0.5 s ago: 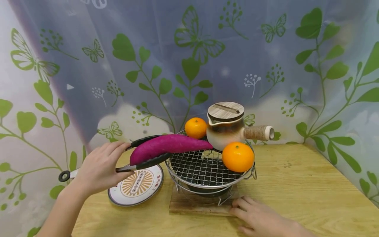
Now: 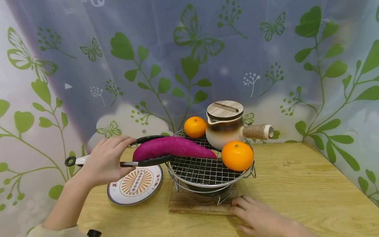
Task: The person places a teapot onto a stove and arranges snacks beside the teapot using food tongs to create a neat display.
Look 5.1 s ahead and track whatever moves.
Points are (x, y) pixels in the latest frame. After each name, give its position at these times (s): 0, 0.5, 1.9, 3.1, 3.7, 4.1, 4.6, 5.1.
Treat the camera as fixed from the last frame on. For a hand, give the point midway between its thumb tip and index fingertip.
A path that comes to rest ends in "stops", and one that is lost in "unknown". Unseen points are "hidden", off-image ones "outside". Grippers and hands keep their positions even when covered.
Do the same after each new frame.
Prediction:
purple sweet potato: (172, 147) (180, 146) (188, 149) (190, 149) stops
metal food tongs with black tips: (123, 155) (130, 151) (143, 138) (148, 135) (150, 137) (142, 138) (132, 138) (132, 136)
left hand: (138, 153) (146, 149) (155, 137) (159, 135) (159, 136) (152, 137) (143, 137) (144, 135)

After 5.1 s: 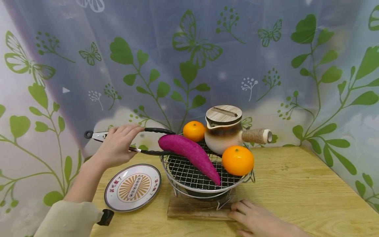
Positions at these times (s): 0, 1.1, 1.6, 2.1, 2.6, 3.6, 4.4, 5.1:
metal food tongs with black tips: (130, 140) (120, 147) (108, 156) (102, 165) (93, 172) (77, 190) (78, 196) (80, 196)
left hand: (142, 139) (132, 145) (120, 152) (117, 160) (107, 166) (92, 180) (95, 187) unknown

